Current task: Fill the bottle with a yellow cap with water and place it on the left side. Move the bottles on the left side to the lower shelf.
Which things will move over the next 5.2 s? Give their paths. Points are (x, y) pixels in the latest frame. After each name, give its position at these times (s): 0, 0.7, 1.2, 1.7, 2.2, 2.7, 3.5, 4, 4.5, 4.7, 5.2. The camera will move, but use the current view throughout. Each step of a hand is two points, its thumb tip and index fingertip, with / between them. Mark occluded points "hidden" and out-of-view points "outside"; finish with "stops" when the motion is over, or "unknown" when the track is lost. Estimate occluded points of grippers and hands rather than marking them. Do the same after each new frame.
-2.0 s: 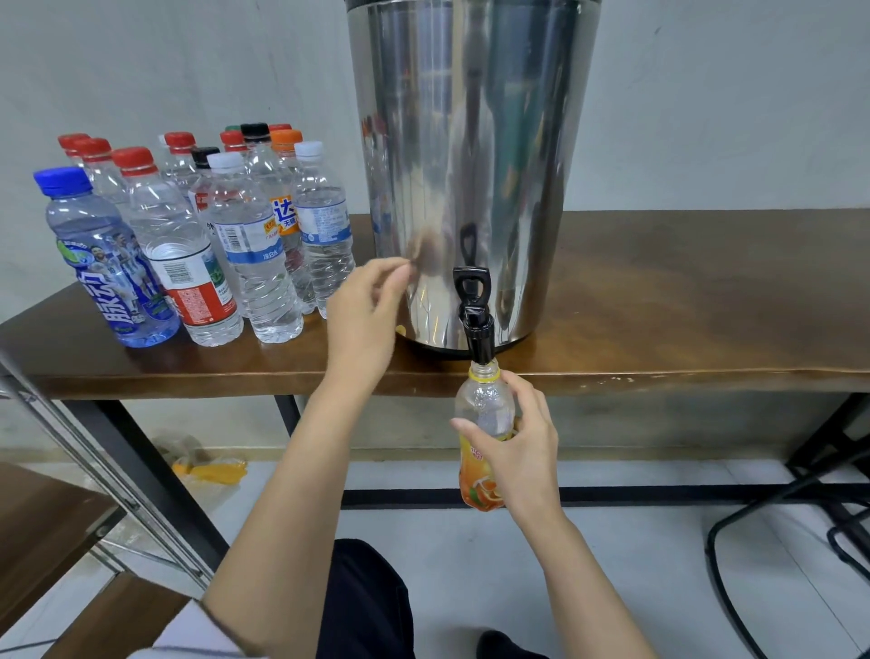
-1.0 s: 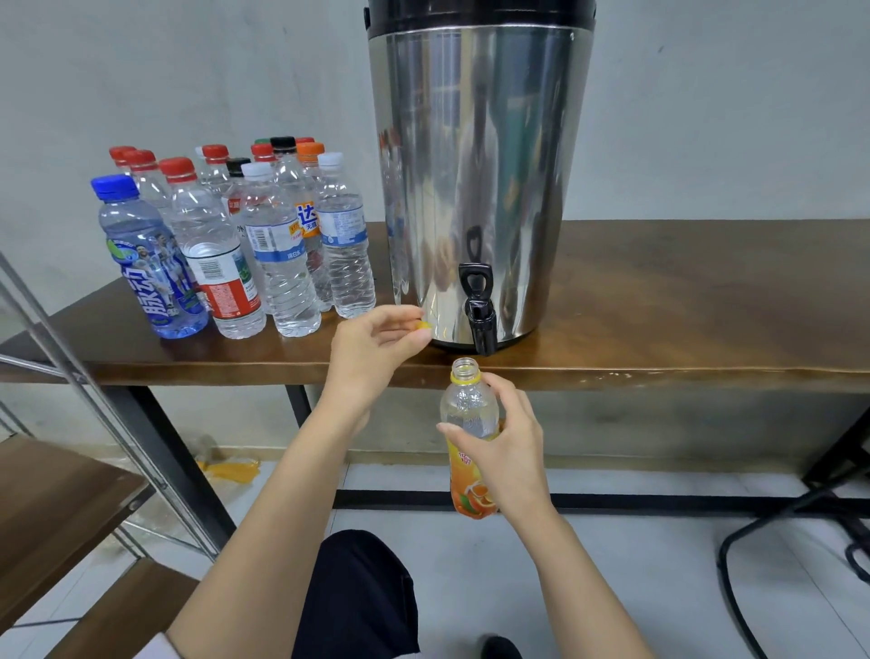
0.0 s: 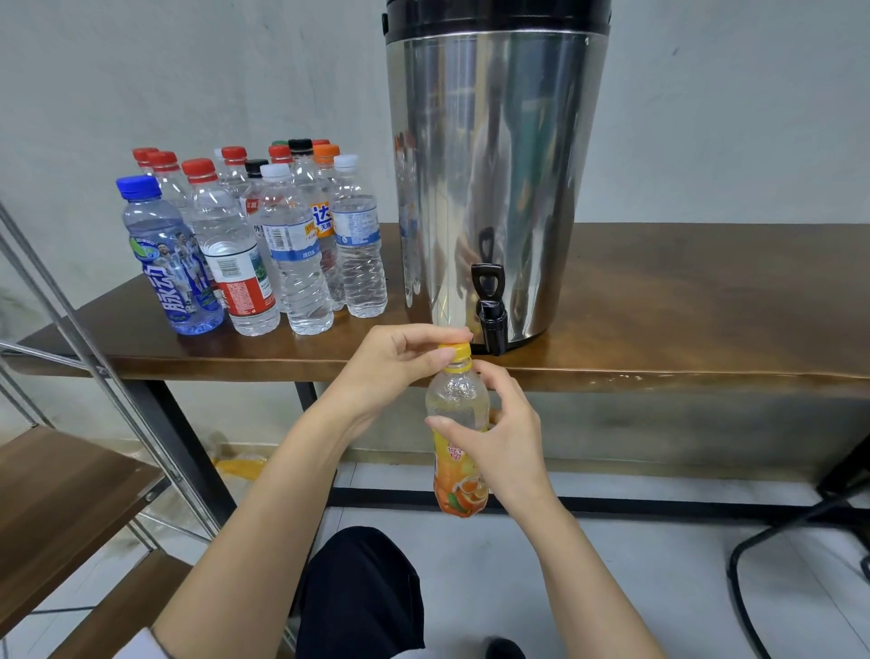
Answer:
orange-label juice bottle: (459, 432) (459, 424) (452, 427) (440, 426) (428, 428) (328, 270) (310, 246) (310, 236) stops
yellow bottle cap: (457, 351) (458, 346) (451, 351) (440, 346) (429, 348) (337, 186) (315, 187) stops
left hand: (451, 352)/(467, 332) (458, 337)/(467, 327) (459, 332)/(453, 308) (442, 334)/(450, 320) (425, 333)/(424, 314) (239, 280)/(249, 275) (281, 302)/(213, 271) (286, 309)/(218, 271) (264, 312)/(214, 266) (234, 256)/(185, 205) (236, 218)/(197, 161)
right hand: (428, 420)/(460, 365) (427, 411)/(462, 356) (422, 414)/(455, 356) (413, 414)/(442, 356) (406, 417)/(431, 356) (316, 249)/(358, 198) (317, 282)/(367, 241) (322, 290)/(370, 245) (322, 283)/(370, 242) (293, 256)/(320, 200) (224, 206)/(242, 133)

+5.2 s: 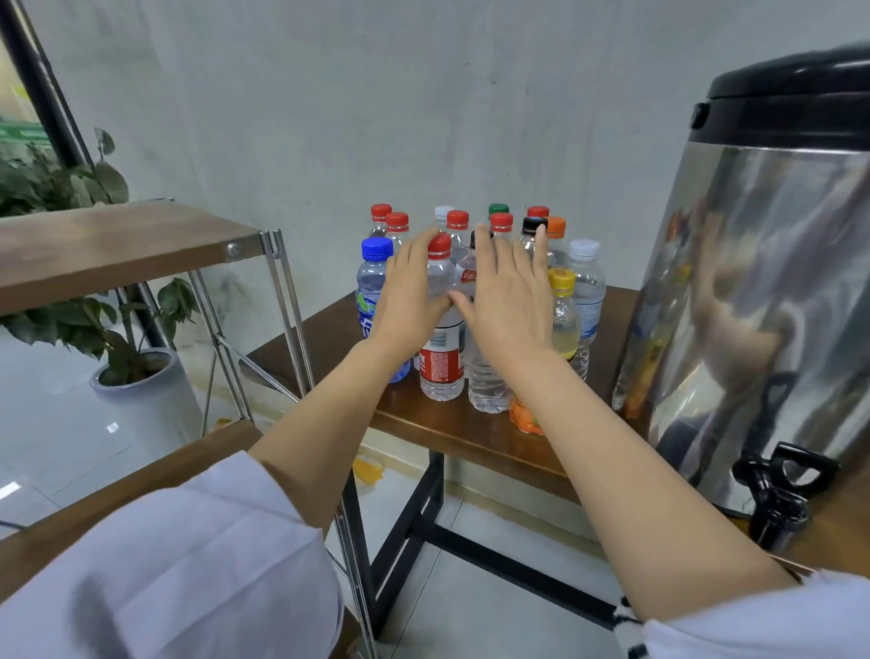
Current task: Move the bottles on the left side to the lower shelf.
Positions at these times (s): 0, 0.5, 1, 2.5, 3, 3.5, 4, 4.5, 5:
red-capped water bottle with red label: (442, 323) (436, 322) (424, 330) (2, 561) outside outside outside outside outside
white-capped water bottle with blue label: (487, 367) (480, 350) (460, 337) (64, 535) (44, 501) (26, 474) (24, 473) (32, 467) (32, 467)
left hand: (456, 291)/(435, 233) (470, 316)/(440, 244) (447, 322)/(415, 254) (10, 532)/outside outside outside outside outside (147, 463)/(143, 426)
right hand: (453, 283)/(489, 215) (463, 318)/(473, 246) (449, 336)/(452, 259) (3, 533)/(1, 444) outside outside outside (22, 475)/outside (192, 471)/(186, 429)

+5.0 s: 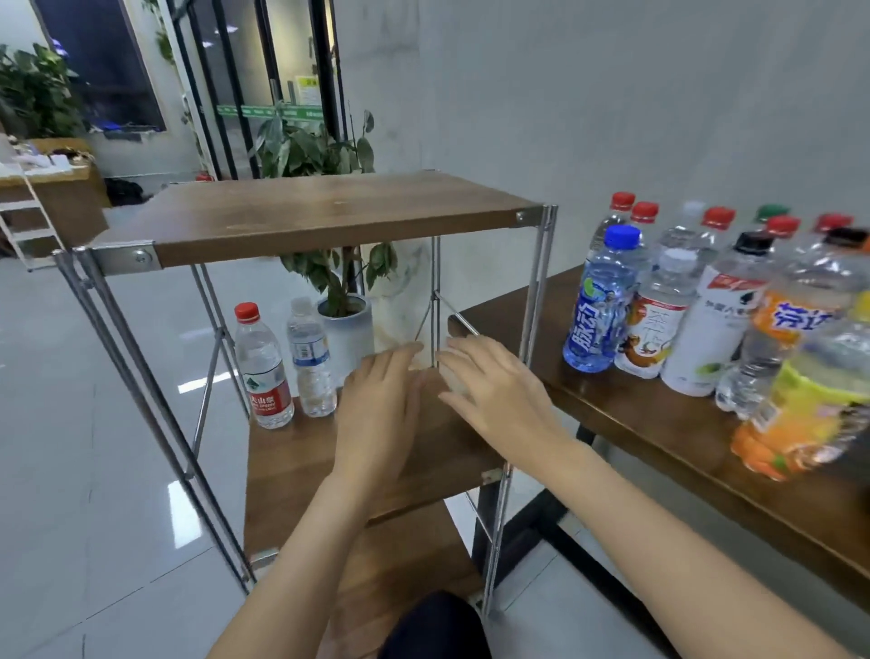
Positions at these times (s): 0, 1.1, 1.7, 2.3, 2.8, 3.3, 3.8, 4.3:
blue drink bottle with blue cap: (601, 302) (601, 302) (607, 306) (612, 314) (577, 377) (413, 410) (368, 413) (366, 376)
small white-capped bottle with brown and white label: (657, 314) (657, 314) (661, 316) (659, 328) (644, 387) (466, 418) (411, 414) (407, 381)
left hand: (416, 375)/(416, 346) (633, 282)/(629, 214) (638, 306)/(634, 231) (635, 323)/(634, 250) (606, 393)/(609, 301) (436, 413)/(421, 334) (387, 408)/(364, 347) (372, 381)/(362, 323)
right hand: (444, 392)/(443, 357) (642, 286)/(677, 223) (648, 320)/(667, 252) (637, 344)/(662, 283) (613, 394)/(644, 314) (442, 419)/(451, 345) (388, 417)/(395, 356) (399, 376)/(398, 335)

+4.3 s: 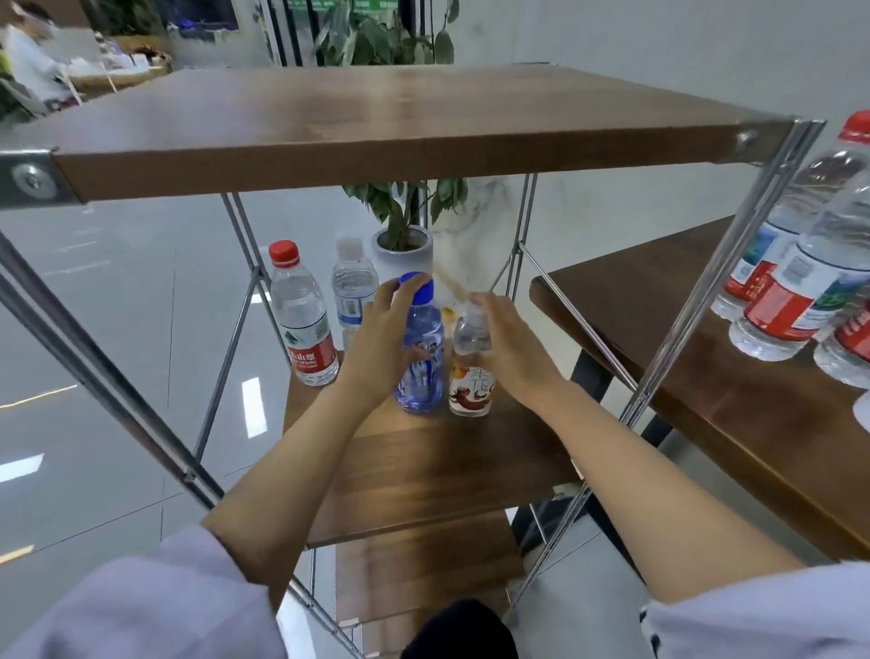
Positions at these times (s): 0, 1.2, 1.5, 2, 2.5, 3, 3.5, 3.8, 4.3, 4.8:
blue drink bottle with blue cap: (420, 347) (427, 310) stops
small white-capped bottle with brown and white label: (470, 361) (466, 315) (470, 309) stops
black-capped bottle with white label: (863, 412) (863, 412) (863, 412) (863, 412) (863, 412) (863, 412) outside outside outside outside
left hand: (427, 356)/(421, 281) (419, 316)/(424, 247) (428, 325)/(427, 251) (507, 392)/(508, 337) outside outside outside outside outside outside
right hand: (462, 353)/(466, 301) (470, 307)/(464, 259) (471, 327)/(465, 265) (536, 409)/(536, 351) outside outside outside outside outside outside

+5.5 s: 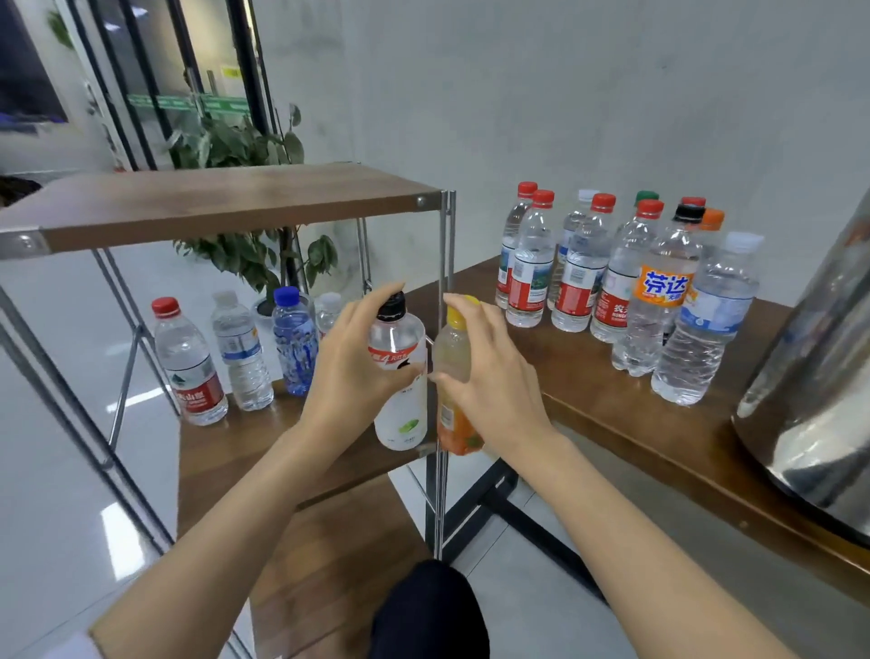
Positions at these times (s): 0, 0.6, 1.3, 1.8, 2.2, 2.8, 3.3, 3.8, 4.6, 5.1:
orange-label juice bottle: (457, 379) (313, 411) (259, 398) (246, 384) (237, 378) (237, 377) (245, 372) stops
yellow bottle cap: (461, 310) (307, 352) (248, 345) (235, 334) (228, 331) stops
black-capped bottle with white label: (398, 372) (260, 420) (209, 404) (203, 389) (200, 385) (199, 382) (188, 387) stops
left hand: (421, 370)/(399, 285) (280, 404)/(244, 341) (228, 383)/(188, 334) (212, 372)/(177, 324) (206, 370)/(170, 320) (212, 370)/(164, 320) (262, 374)/(242, 338) (390, 362)/(386, 333) (616, 278)/(620, 249) (689, 269)/(702, 199)
right hand: (432, 371)/(446, 294) (295, 400)/(297, 333) (243, 394)/(237, 336) (229, 382)/(226, 326) (221, 379)/(219, 324) (219, 376)/(217, 318) (277, 378)/(261, 341) (422, 372)/(412, 347) (643, 279)/(645, 246) (686, 277)/(723, 217)

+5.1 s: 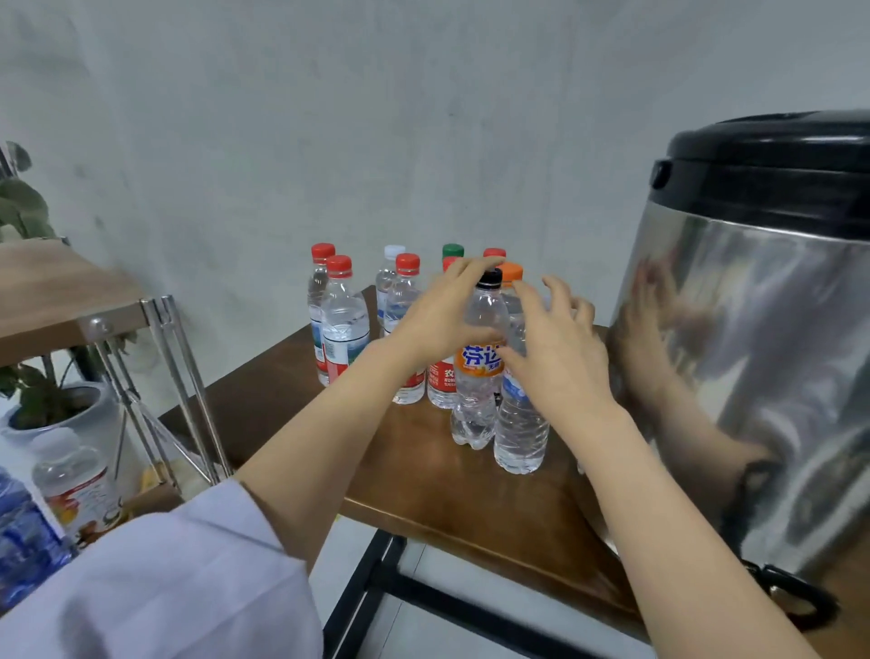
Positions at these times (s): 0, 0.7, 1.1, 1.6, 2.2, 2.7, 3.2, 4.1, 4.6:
black-capped Fanta bottle: (478, 357) (476, 366) (455, 384) (342, 486) outside outside outside outside outside
white-capped water bottle with blue label: (522, 394) (520, 397) (505, 405) (407, 536) outside outside (15, 626) (42, 530) (39, 527)
left hand: (503, 337)/(500, 260) (500, 356)/(494, 270) (477, 380)/(466, 291) (379, 458)/(343, 340) (39, 650)/outside outside outside outside (11, 520)/outside
right hand: (501, 347)/(521, 279) (497, 366)/(527, 295) (485, 398)/(501, 316) (385, 491)/(395, 380) outside/(77, 546) outside (13, 606)/outside (51, 523)/(25, 450) (43, 519)/(30, 440)

